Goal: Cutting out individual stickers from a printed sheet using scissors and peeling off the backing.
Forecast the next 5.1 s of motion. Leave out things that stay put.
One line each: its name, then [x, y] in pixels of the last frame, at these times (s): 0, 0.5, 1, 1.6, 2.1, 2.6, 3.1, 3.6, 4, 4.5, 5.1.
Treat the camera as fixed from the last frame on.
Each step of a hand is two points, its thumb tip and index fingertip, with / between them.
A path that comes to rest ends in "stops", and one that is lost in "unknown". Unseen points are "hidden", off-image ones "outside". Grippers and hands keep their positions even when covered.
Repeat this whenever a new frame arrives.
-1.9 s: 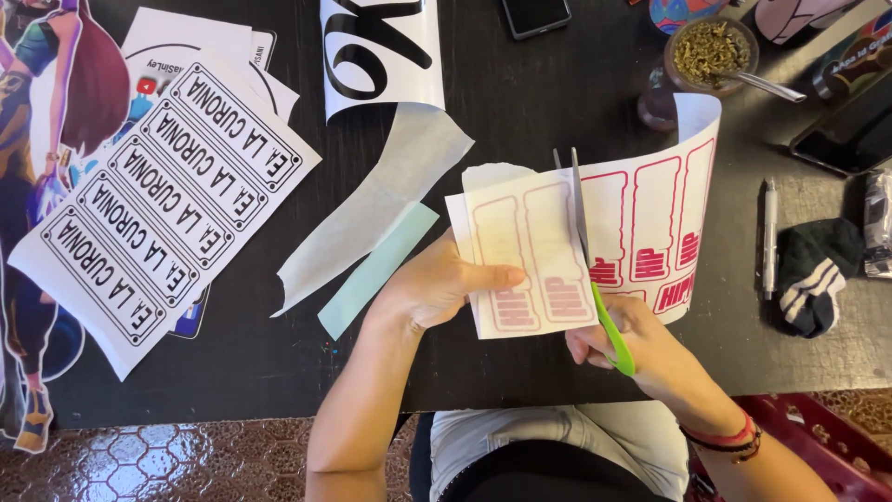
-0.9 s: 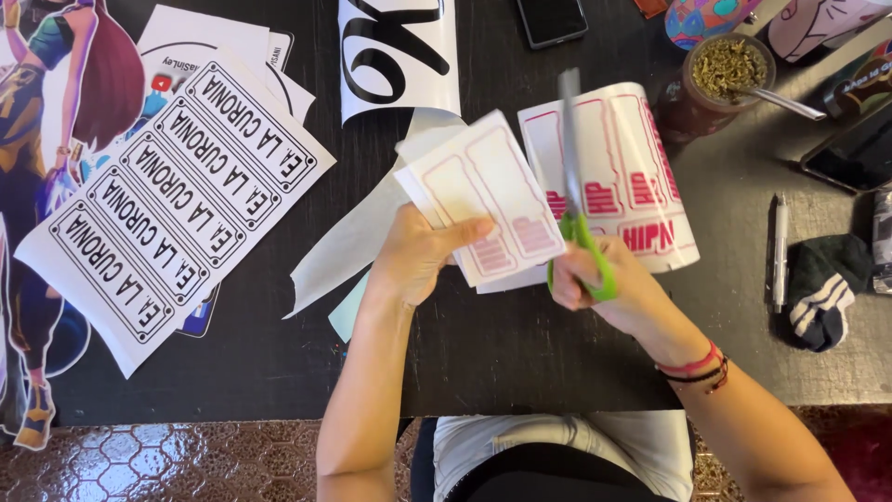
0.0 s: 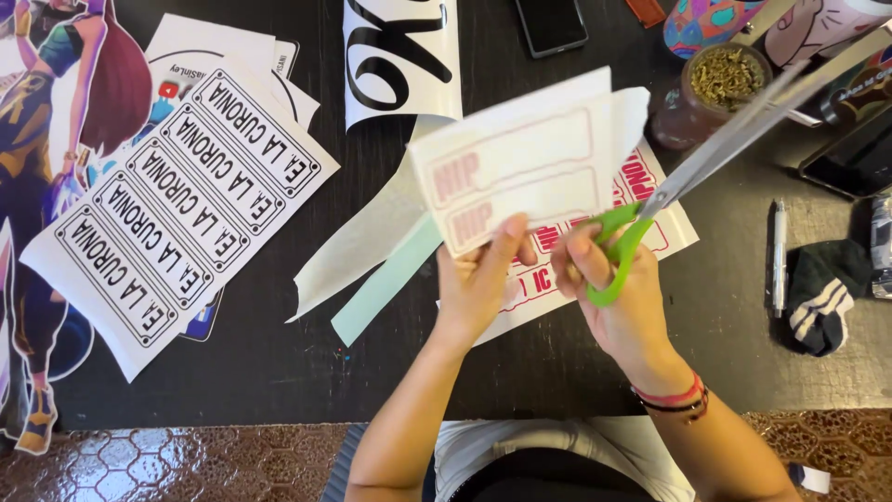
green-handled scissors: [651, 206] [591, 267] [595, 265] [579, 270] [603, 269] [627, 232] [594, 284] [592, 281] [592, 281] [586, 282] [598, 278]
pink HIP sticker with transfer tape: [513, 151] [496, 145] [502, 152] [486, 168] [527, 210] [513, 194] [531, 173] [535, 173] [536, 179] [536, 181] [563, 200]
pink HIP sticker with transfer tape: [521, 206] [505, 206] [509, 213] [496, 227] [526, 264] [497, 240] [474, 192] [479, 192] [477, 197] [475, 199] [500, 216]
curled transfer tape scrap: [629, 123] [627, 122] [638, 127] [613, 146] [548, 224] [489, 293] stops
short tapered paper offcut: hidden hidden hidden hidden [638, 201] [652, 213] [668, 226] stops
left hand: [520, 213]/[530, 241] [501, 221]/[520, 249] [512, 228]/[526, 260] [531, 220]/[542, 238] [564, 257]/[562, 252] [524, 230]/[532, 225] [520, 209]/[529, 184] [520, 214]/[534, 184] [519, 218]/[534, 187] [514, 227]/[531, 194] [534, 242]/[556, 207]
right hand: [574, 238]/[566, 242] [560, 309]/[562, 342] [561, 300]/[572, 340] [544, 302]/[568, 351] [563, 290]/[567, 327] [607, 248]/[579, 296] [576, 330]/[592, 369] [570, 324]/[587, 362] [567, 325]/[584, 360] [560, 320]/[586, 364] [565, 307]/[587, 352]

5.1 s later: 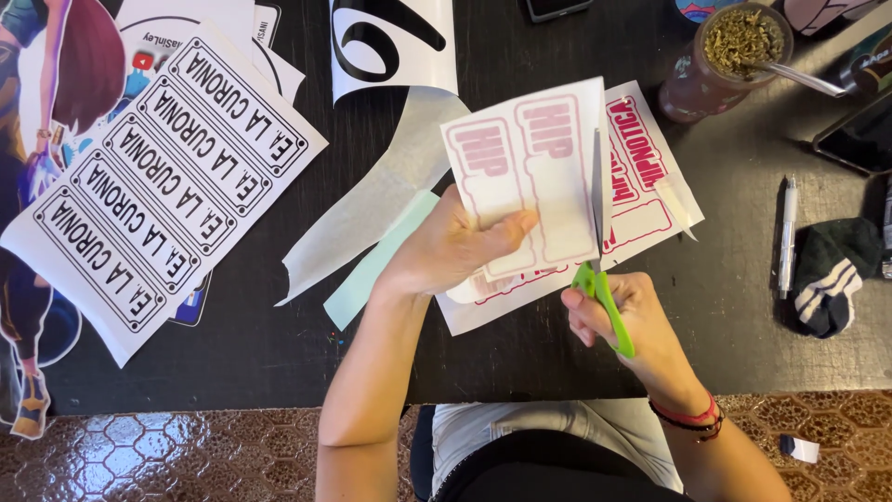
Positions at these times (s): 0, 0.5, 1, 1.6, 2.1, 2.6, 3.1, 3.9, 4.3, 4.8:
green-handled scissors: [596, 259] [596, 262] [613, 259] [701, 180] [655, 187] [579, 247] [583, 248] [583, 251] [584, 251] [614, 252]
pink HIP sticker with transfer tape: [560, 179] [562, 192] [585, 226] [559, 237] [494, 210] [492, 208] [497, 211] [501, 213] [503, 212] [495, 202]
pink HIP sticker with transfer tape: [493, 195] [498, 206] [521, 232] [540, 203] [486, 152] [477, 147] [485, 149] [485, 153] [489, 150] [501, 136]
left hand: [529, 223]/[553, 186] [535, 230]/[560, 196] [556, 261]/[584, 238] [444, 349]/[537, 251] [533, 208]/[542, 166] [544, 201]/[557, 160] [535, 211]/[541, 168] [550, 207]/[552, 162] [540, 205]/[553, 163] [532, 189]/[534, 156]
right hand: [562, 290]/[583, 336] [557, 287]/[581, 330] [568, 284]/[591, 321] [604, 218]/[608, 228] [595, 237]/[566, 260] [538, 292]/[543, 327] [543, 293]/[551, 329] [545, 285]/[567, 336] [545, 282]/[568, 337] [580, 293]/[578, 326]

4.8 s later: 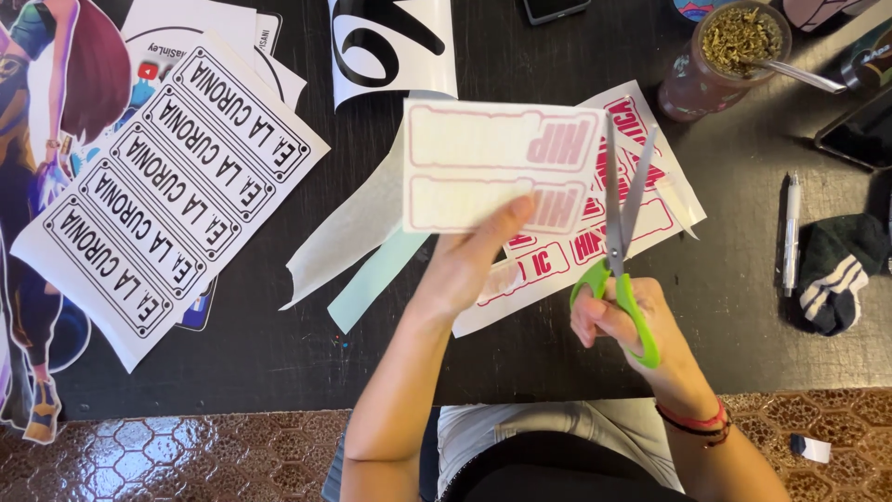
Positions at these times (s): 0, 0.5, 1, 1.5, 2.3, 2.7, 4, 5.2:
green-handled scissors: [616, 254] [614, 274] [584, 267] [585, 265] [586, 267] [585, 266] [610, 263] [611, 270]
pink HIP sticker with transfer tape: [496, 205] [502, 128] [541, 138] [545, 144] [546, 147] [548, 145] [590, 187] [587, 210]
pink HIP sticker with transfer tape: [502, 139] [571, 109] [610, 127] [610, 131] [614, 132] [619, 132] [667, 173] [651, 202]
left hand: [533, 192]/[534, 158] [527, 163]/[534, 177] [558, 171]/[572, 168] [552, 185]/[563, 181] [552, 192]/[566, 186] [555, 195]/[569, 183] [590, 227]/[605, 217] [595, 254]/[600, 254]
right hand: [583, 295]/[582, 328] [592, 325]/[576, 348] [554, 313]/[561, 346] [554, 310]/[565, 344] [556, 309]/[573, 350] [556, 308]/[578, 355] [563, 286]/[582, 329] [572, 284]/[588, 326]

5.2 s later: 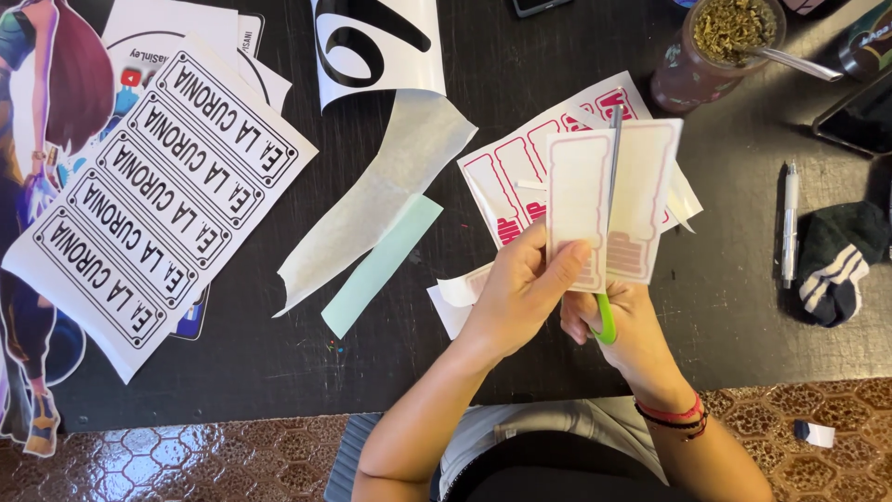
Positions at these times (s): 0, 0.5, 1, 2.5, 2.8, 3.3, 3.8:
green-handled scissors: [605, 268] [636, 256] [755, 175] [615, 244] [619, 244] [628, 245] [751, 236]
pink HIP sticker with transfer tape: [577, 209] [478, 162] [449, 193] [459, 242] [462, 242] [470, 242] [512, 231]
pink HIP sticker with transfer tape: [643, 199] [541, 148] [577, 189] [539, 187] [544, 191] [559, 193] [606, 209]
left hand: [586, 254]/[591, 253] [528, 181]/[534, 184] [499, 235]/[476, 183] [514, 211]/[524, 235] [523, 216]/[526, 233] [540, 216]/[540, 231] [590, 218]/[581, 244]
right hand: [565, 283]/[583, 325] [587, 291]/[595, 332] [650, 214]/[653, 208] [576, 290]/[569, 322] [579, 288]/[567, 317] [579, 277]/[576, 321] [708, 257]/[650, 270]

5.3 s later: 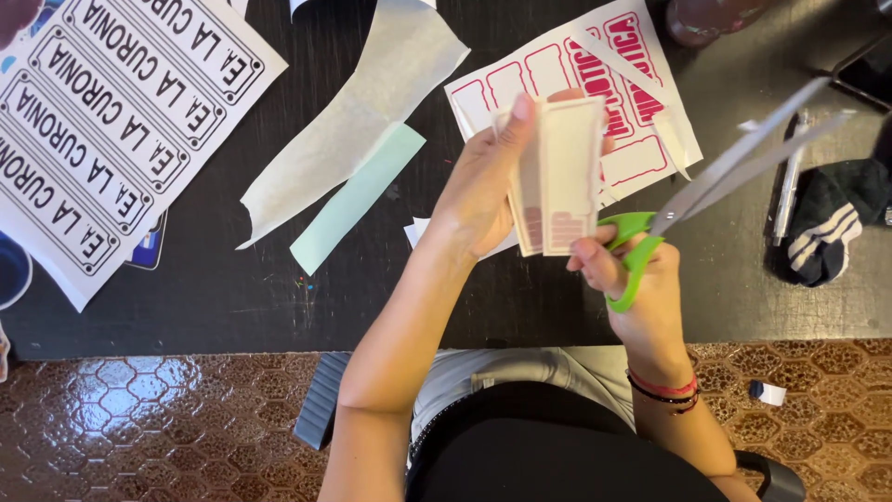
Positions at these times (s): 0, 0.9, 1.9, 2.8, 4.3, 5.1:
green-handled scissors: [666, 218] [702, 210] [739, 309] [742, 214] [731, 200] [731, 200]
pink HIP sticker with transfer tape: [524, 181] [208, 242] stops
pink HIP sticker with transfer tape: [571, 176] [209, 241] stops
curled transfer tape scrap: hidden [436, 232] [436, 232] [468, 219] [392, 179] [250, 146]
thin white paper sliver: hidden [557, 125] [557, 125] [557, 125] [544, 147] [355, 148]
left hand: [523, 107]/[564, 136] [121, 177]/[107, 166] [838, 134]/[818, 146] [479, 241]/[449, 192] [361, 202]/[372, 195] [232, 182]/[231, 172]
right hand: [577, 248]/[582, 252] [641, 231]/[622, 259] [710, 340]/[671, 347] [720, 266]/[742, 293] [575, 178]/[590, 154] [583, 160]/[576, 160]

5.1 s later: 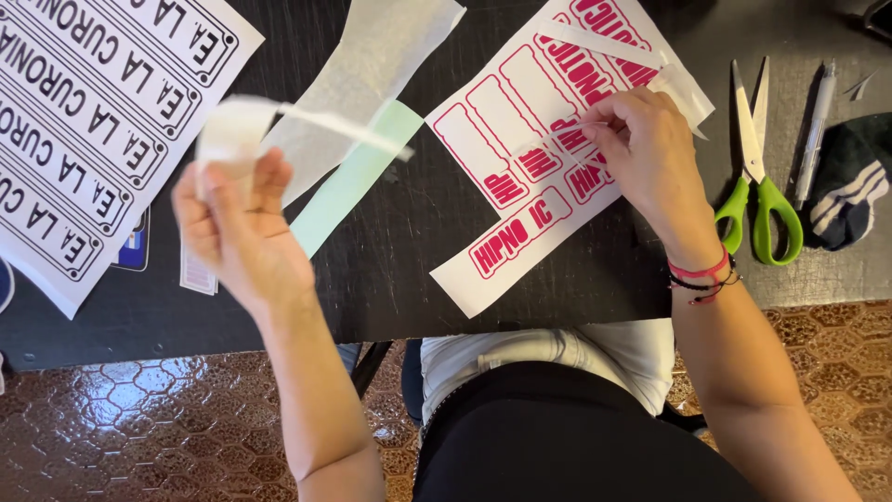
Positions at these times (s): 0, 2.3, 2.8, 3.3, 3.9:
short tapered paper offcut: [679, 100] [679, 100] [679, 100] [672, 94] [594, 155]
left hand: [218, 177]/[215, 166] [532, 241]/[533, 226] unknown
right hand: [594, 127]/[587, 128] outside [745, 150]/[755, 129] [707, 119]/[693, 106] [609, 181]/[618, 174]

